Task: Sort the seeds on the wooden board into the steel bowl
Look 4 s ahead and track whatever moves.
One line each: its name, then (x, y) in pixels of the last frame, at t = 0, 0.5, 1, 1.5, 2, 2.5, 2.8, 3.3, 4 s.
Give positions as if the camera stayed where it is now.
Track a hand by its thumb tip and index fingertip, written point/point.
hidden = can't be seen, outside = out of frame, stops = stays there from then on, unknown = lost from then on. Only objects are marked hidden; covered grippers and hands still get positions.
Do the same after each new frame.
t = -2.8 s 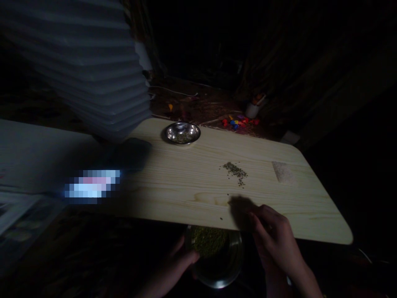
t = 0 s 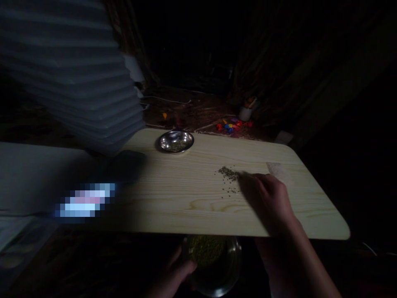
thin pale sorting stick: (246, 193) (232, 183) (258, 199) (257, 214) (250, 211) (245, 212) (245, 215) (242, 213) (254, 214)
small pile of green seeds: (229, 175) (222, 176) (222, 184) (226, 187) stops
left hand: (192, 261)/(195, 238) (190, 260)/(190, 236) (193, 260)/(196, 239) (193, 263)/(197, 244) (196, 261)/(197, 238) (196, 262)/(200, 256) (196, 263)/(201, 252) (193, 261)/(196, 238) (191, 261)/(194, 238)
right hand: (256, 180)/(251, 178) (235, 189)/(227, 179) (259, 204)/(249, 194) (264, 229)/(254, 212) (255, 227)/(244, 210) (254, 232)/(242, 214) (255, 234)/(242, 218) (249, 231)/(237, 215) (250, 230)/(237, 212)

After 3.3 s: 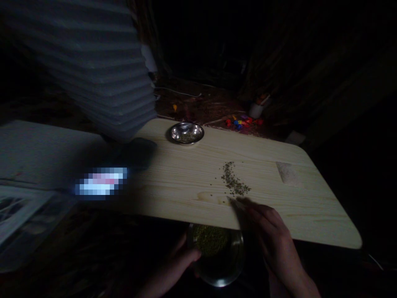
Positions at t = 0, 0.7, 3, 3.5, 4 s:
large steel bowl of green seeds: (216, 255) (213, 251) (209, 249) (200, 244) (197, 250)
thin pale sorting stick: (249, 209) (261, 211) (243, 190) (238, 187) (233, 196)
left hand: (197, 248)/(200, 227) (195, 247)/(199, 227) (191, 245)/(195, 234) (178, 245)/(182, 233) (177, 249)/(179, 239)
right hand: (255, 226)/(244, 209) (257, 225)/(245, 207) (237, 200)/(224, 192) (234, 201)/(220, 192) (228, 210)/(216, 203)

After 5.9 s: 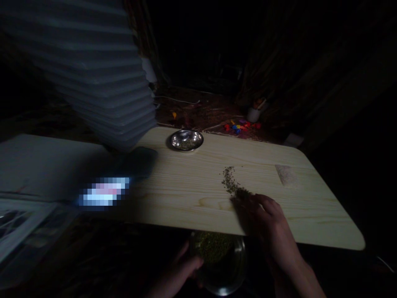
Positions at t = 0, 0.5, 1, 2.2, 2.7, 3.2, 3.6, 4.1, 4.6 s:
large steel bowl of green seeds: (219, 263) (218, 263) (219, 263) (220, 262) (226, 265) (230, 267) (229, 264) (224, 263) (223, 264)
thin pale sorting stick: (260, 206) (259, 206) (265, 222) (280, 213) hidden hidden hidden (276, 217) (271, 213)
left hand: (201, 259)/(207, 243) (201, 259)/(206, 241) (200, 258)/(205, 245) (204, 257)/(209, 243) (210, 261)/(213, 249) (212, 263)/(216, 244) (211, 261)/(215, 249) (207, 260)/(211, 255) (206, 259)/(210, 249)
right hand: (255, 218)/(243, 209) (253, 216)/(243, 210) (260, 231)/(249, 223) (276, 218)/(267, 207) (276, 246)/(265, 230) (278, 233)/(269, 220) (272, 231)/(264, 220) (267, 220)/(258, 211) (263, 217)/(256, 209)

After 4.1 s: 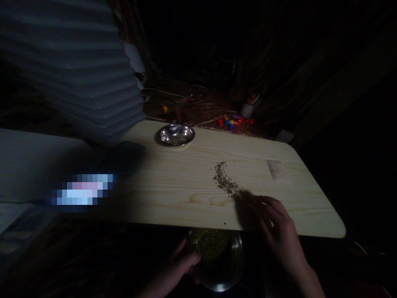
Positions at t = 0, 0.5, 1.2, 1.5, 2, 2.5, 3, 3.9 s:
thin pale sorting stick: (267, 212) (262, 208) (263, 215) (263, 219) (264, 212) (259, 213) (259, 213) (253, 213)
left hand: (198, 257)/(202, 252) (196, 256)/(201, 246) (202, 257)/(208, 250) (200, 257)/(205, 252) (199, 256)/(202, 251) (198, 254)/(200, 248) (199, 255)/(202, 241) (196, 255)/(201, 246)
right hand: (257, 215)/(249, 207) (254, 213)/(247, 205) (256, 240)/(247, 227) (255, 230)/(246, 219) (260, 223)/(252, 215) (253, 225)/(244, 219) (254, 222)/(246, 220) (246, 227)/(240, 230)

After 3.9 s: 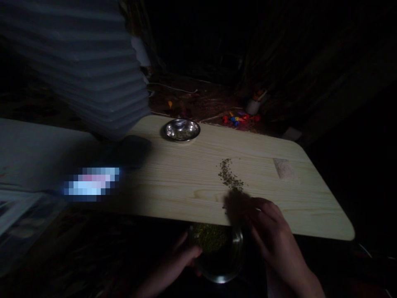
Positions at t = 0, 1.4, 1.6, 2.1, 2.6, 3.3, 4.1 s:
thin pale sorting stick: (259, 210) (269, 213) (271, 212) (271, 218) (271, 222) (259, 213) hidden
right hand: (252, 224)/(246, 226) (260, 211)/(253, 205) (262, 211)/(256, 203) (262, 215)/(256, 210) (262, 221)/(256, 215) (250, 213)/(242, 208) (245, 212)/(238, 209)

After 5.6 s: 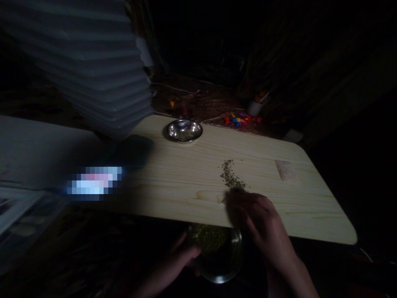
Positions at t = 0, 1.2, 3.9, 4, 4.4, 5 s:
thin pale sorting stick: hidden (278, 232) hidden hidden hidden (245, 173)
small pile of green seeds: (231, 176) (231, 176) (228, 176) (225, 177) (226, 181) (226, 184)
left hand: (200, 248)/(203, 241) (201, 247)/(205, 236) (198, 247)/(202, 233) (198, 248)/(202, 231) (196, 246)/(199, 229) (195, 248)/(198, 235)
right hand: (245, 213)/(237, 209) (268, 233)/(262, 228) (253, 181)/(245, 172) (247, 186)/(238, 175) (241, 178)/(232, 171) (254, 181)/(242, 176)

